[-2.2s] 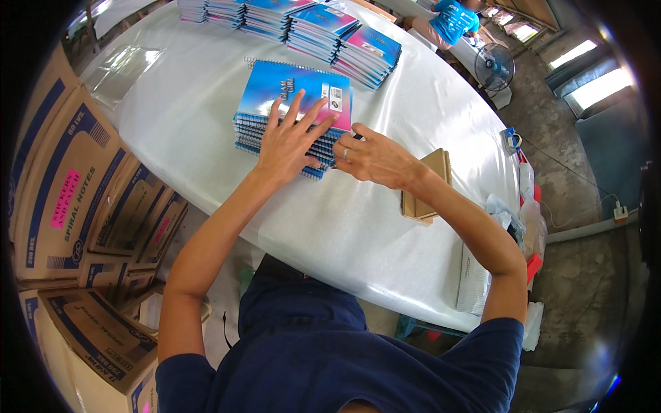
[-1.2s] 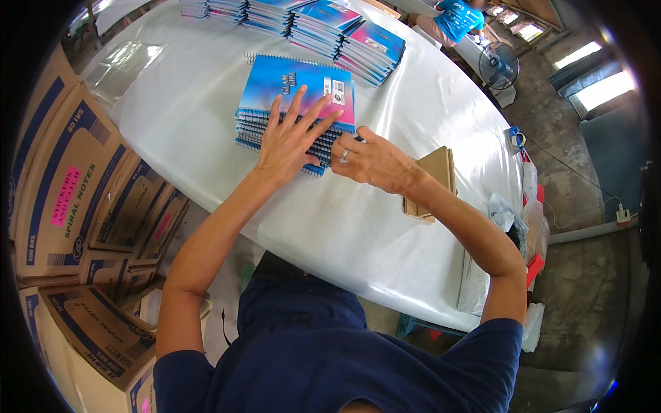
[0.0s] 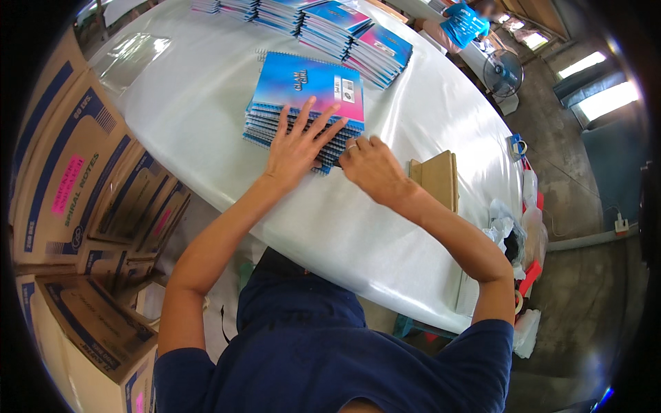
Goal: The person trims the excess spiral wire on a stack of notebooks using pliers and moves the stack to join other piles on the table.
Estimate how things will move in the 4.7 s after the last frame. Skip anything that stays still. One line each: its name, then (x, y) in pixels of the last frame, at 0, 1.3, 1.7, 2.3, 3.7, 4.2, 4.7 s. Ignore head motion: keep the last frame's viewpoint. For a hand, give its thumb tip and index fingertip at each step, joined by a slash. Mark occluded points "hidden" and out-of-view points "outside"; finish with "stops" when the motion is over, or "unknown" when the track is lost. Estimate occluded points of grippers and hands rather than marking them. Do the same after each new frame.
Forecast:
stack of blue and pink spiral notebooks: (306, 105) (304, 106) (314, 105) (302, 105) (299, 123) (307, 131) (312, 131)
blue-handled pliers: hidden (326, 177) (404, 202) (412, 194) (412, 194) (402, 198) (433, 199)
left hand: (317, 164)/(347, 120) (309, 169)/(340, 123) (304, 168)/(274, 132) (255, 134)/(264, 137) (313, 62)/(302, 58) (327, 159)/(345, 141) (327, 158)/(335, 142)
right hand: (359, 170)/(355, 164) (344, 190)/(341, 184) (385, 198)/(397, 188) (359, 79)/(331, 93) (273, 162)/(284, 133) (383, 209)/(387, 199) (389, 191)/(367, 193)

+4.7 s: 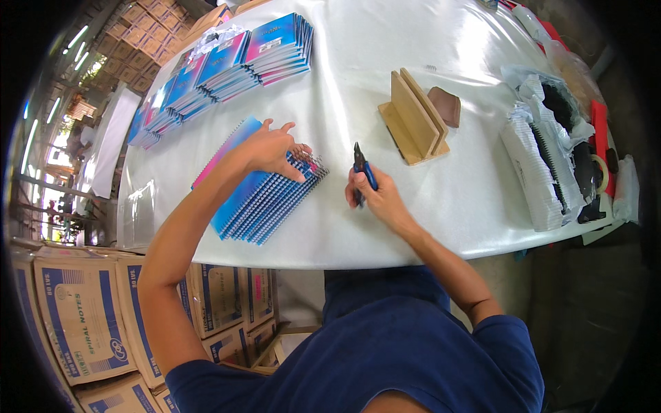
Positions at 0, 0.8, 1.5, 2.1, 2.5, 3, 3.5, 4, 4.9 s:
blue-handled pliers: (362, 171) (298, 184) (298, 184) (302, 188) (305, 192) (308, 196) (314, 200) (317, 206) (317, 209)
left hand: (296, 182)/(299, 159) (297, 156)/(329, 130) (300, 163)/(333, 136) (304, 165)/(334, 142) (303, 164)/(333, 146) (306, 167)/(334, 149) (303, 161)/(336, 147) (314, 168)/(339, 158) (313, 169)/(334, 159)
right hand: (353, 173)/(349, 183) (311, 163)/(288, 205) (317, 170)/(293, 210) (317, 175)/(295, 215) (321, 172)/(293, 209) (321, 178)/(298, 214) (328, 177)/(300, 214) (330, 181)/(306, 219) (326, 183)/(306, 222)

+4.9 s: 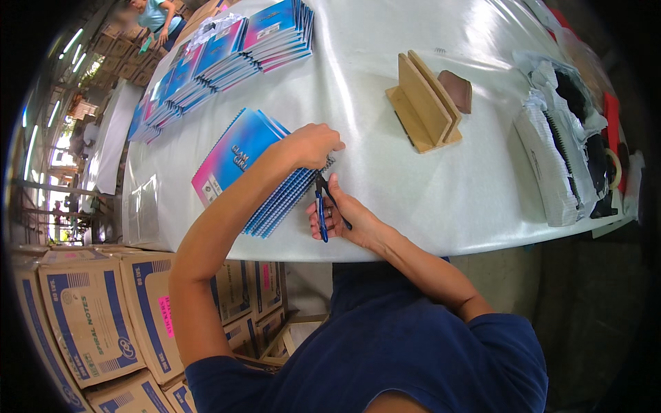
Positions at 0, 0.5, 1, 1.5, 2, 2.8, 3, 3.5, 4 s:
blue-handled pliers: (323, 200) (327, 199) (329, 199) (354, 200) (422, 172) stops
bunch of black spiral wire clippings: hidden hidden (340, 159) (345, 153) (333, 157) (505, 40) (567, 52) hidden hidden
left hand: (318, 157)/(341, 146) (316, 159)/(333, 148) (317, 159)/(333, 149) (326, 155)/(342, 145) (328, 123)/(342, 86) (282, 247)/(286, 230) (283, 256)/(284, 238) (279, 238)/(240, 238) (278, 220)/(236, 217)
right hand: (333, 172)/(312, 213) (336, 170)/(316, 210) (338, 170)/(316, 209) (350, 175)/(355, 206) (345, 181)/(345, 130) (494, 44)/(498, 36) (560, 50)/(564, 51) (571, 73)/(571, 69) (436, 190)/(440, 164)

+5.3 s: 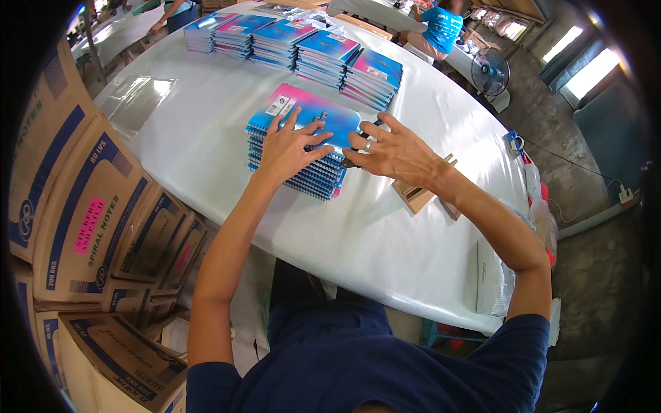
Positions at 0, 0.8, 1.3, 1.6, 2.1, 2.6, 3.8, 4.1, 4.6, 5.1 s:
blue-handled pliers: (353, 161) (347, 162) (345, 166) (342, 169) (337, 176) (338, 179) (332, 187) (331, 184) hidden hidden
left hand: (330, 152)/(326, 136) (331, 164)/(328, 136) (325, 170)/(329, 135) (324, 169)/(330, 134) (324, 174)/(333, 134) (321, 180)/(335, 138) (320, 190)/(335, 142) stops
right hand: (369, 163)/(352, 153) (367, 161)/(356, 158) (364, 165)/(353, 161) (373, 175)/(367, 173) (369, 183)/(367, 183) (361, 180)/(357, 178) (357, 195)/(350, 188) (352, 192)/(341, 178) (356, 191)/(350, 185) (347, 193)/(340, 192)

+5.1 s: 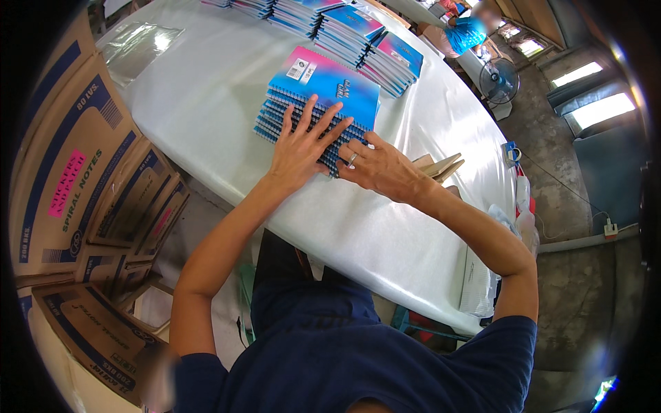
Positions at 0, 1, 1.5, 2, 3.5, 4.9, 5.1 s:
stack of blue and pink spiral notebooks: (318, 107) (318, 107) (324, 105) (340, 107) (357, 108) (272, 26) (270, 23)
blue-handled pliers: hidden hidden (376, 172) (409, 160) (437, 196) stops
wooden slotted stand: (437, 170) (437, 170) (437, 170) (444, 176) (463, 198) stops
right hand: (358, 174)/(352, 171) (364, 177)/(352, 172) (375, 182)/(385, 165) (392, 165)/(409, 161) (410, 128)/(369, 125) (308, 31)/(284, 40) (289, 75)/(290, 68)

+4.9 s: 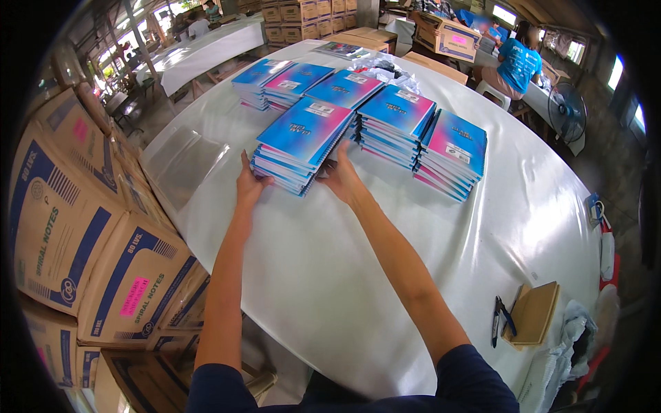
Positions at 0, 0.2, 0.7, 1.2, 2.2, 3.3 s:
blue-handled pliers: (501, 318) (501, 318) (501, 311) (488, 324) (488, 322) (457, 334)
left hand: (274, 178)/(245, 152) (271, 173)/(241, 153) (277, 264)/(274, 243) (277, 285)/(278, 264) (275, 288)/(277, 266) outside
right hand: (344, 141)/(326, 148) (331, 205)/(336, 186) (462, 330)/(482, 309) (481, 332)/(494, 317) (477, 331)/(492, 316) (457, 338)/(462, 322)

